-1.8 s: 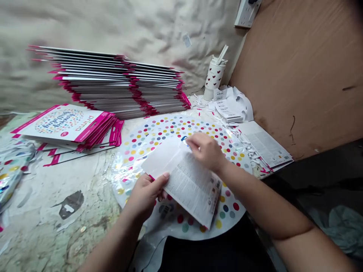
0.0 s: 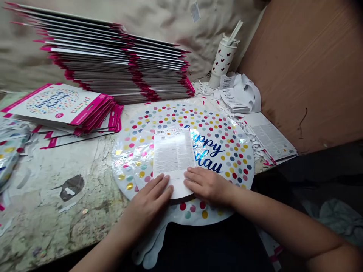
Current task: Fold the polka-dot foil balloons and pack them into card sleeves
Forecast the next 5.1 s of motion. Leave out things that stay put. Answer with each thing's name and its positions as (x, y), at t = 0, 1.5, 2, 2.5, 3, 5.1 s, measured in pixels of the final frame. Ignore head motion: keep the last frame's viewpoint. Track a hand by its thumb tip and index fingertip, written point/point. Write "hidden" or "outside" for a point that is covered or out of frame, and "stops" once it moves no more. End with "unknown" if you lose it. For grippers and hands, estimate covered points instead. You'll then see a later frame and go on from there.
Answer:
pink and white card sleeve: (174, 159) (168, 151) (174, 145) (53, 107) (55, 101) (55, 101)
polka-dot foil balloon: (190, 155) (190, 155) (190, 155) (190, 155) (190, 155) (169, 149)
left hand: (164, 198)/(175, 189) (157, 170)/(160, 171) (160, 176)/(158, 165) (11, 142)/(16, 118) (161, 192)/(168, 177) unknown
right hand: (192, 189)/(185, 182) (177, 182)/(171, 174) (216, 161)/(211, 152) (185, 146)/(183, 124) (193, 198)/(183, 167) (208, 138)/(208, 114)

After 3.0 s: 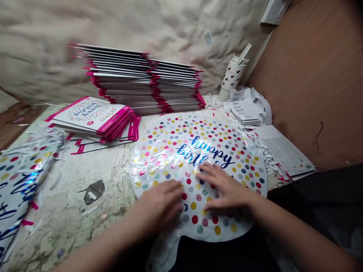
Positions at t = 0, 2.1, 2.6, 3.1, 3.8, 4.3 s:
polka-dot foil balloon: (197, 165) (182, 159) (186, 151) (184, 149) (185, 156) (183, 156)
right hand: (207, 210)/(196, 177) (221, 150)/(221, 126) (242, 147)/(245, 148) (240, 143)/(241, 142) (240, 141)/(241, 142) (232, 136)/(232, 131)

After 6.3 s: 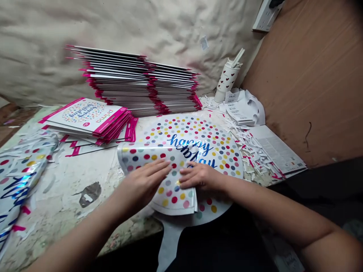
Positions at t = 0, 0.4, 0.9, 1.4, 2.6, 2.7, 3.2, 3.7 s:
polka-dot foil balloon: (167, 178) (176, 185) (176, 180) (170, 170) (197, 177) (206, 189) (199, 167) (190, 162)
left hand: (163, 179)/(173, 171) (192, 169)/(193, 153) (199, 165)/(203, 151) (138, 175)/(136, 158) (183, 188)/(191, 174) (186, 189)/(199, 177) (188, 180)/(189, 183) (187, 165)/(182, 169)
right hand: (186, 185)/(178, 188) (204, 188)/(194, 190) (211, 181)/(204, 182) (198, 151)/(203, 158) (216, 181)/(221, 158) (219, 180)/(225, 155) (213, 172)/(211, 174) (192, 161)/(189, 151)

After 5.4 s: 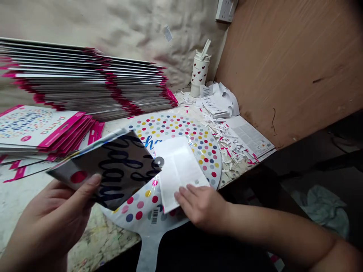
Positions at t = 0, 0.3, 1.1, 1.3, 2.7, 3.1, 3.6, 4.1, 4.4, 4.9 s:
polka-dot foil balloon: (111, 168) (161, 177) (193, 144) (195, 147) (191, 157) (191, 164) hidden hidden hidden hidden
pink and white card sleeve: (180, 172) (179, 201) (167, 196) (169, 197) (167, 202) (173, 197) (166, 165) (181, 192) (178, 190) (177, 189)
left hand: (98, 174)/(101, 173) (138, 192)/(152, 182) (174, 167)/(177, 169) (177, 164)/(179, 166) (180, 170)/(182, 172) (181, 167)/(183, 168) (157, 157)/(129, 128) (160, 175)/(161, 177) (166, 179)/(163, 187) (167, 181)/(166, 189)
right hand: (188, 204)/(180, 197) (174, 187)/(155, 164) (199, 145)/(200, 145) (202, 148)/(203, 147) (186, 149)/(190, 150) (184, 159)/(183, 156) (181, 163)/(174, 153) (177, 147)/(175, 145) (163, 174)/(164, 175) (165, 169)/(161, 170)

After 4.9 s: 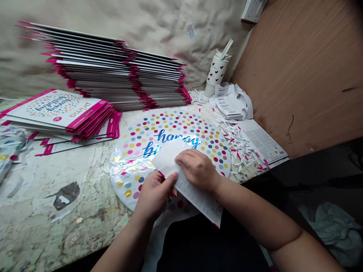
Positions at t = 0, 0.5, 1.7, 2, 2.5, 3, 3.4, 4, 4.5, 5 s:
pink and white card sleeve: (190, 181) (175, 160) (171, 163) (171, 163) (170, 158) (171, 161) (139, 163) (40, 111) (44, 114) (56, 109)
left hand: (179, 173)/(177, 181) (174, 176)/(176, 182) (171, 182)/(160, 172) (158, 200)/(157, 214) (159, 179)/(162, 179) (159, 184)/(149, 165) (90, 180)/(97, 160) (157, 182)/(162, 170) (73, 136)/(76, 123) (47, 130)/(45, 135)
right hand: (178, 161)/(174, 162) (231, 184)/(231, 184) (185, 194)/(176, 177) (183, 186)/(174, 179) (175, 192)/(171, 182) (203, 175)/(209, 171) (182, 162)/(179, 136) (195, 152)/(191, 148) (195, 162)/(190, 161) (194, 163)/(190, 161)

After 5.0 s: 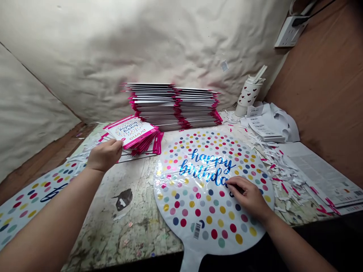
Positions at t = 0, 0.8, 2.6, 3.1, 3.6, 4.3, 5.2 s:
polka-dot foil balloon: (211, 178) (211, 178) (216, 180) (211, 175) (209, 160) (207, 169) (183, 161)
left hand: (124, 146)/(121, 149) (198, 206)/(202, 195) (170, 220)/(183, 195) (177, 219)/(191, 215) (162, 176)/(165, 175) (189, 187)/(186, 170) unknown
right hand: (231, 187)/(225, 184) (231, 186)/(226, 182) (228, 238)/(218, 230) (264, 187)/(254, 174) (258, 161)/(256, 167) (209, 190)/(206, 166) (172, 196)/(162, 185)

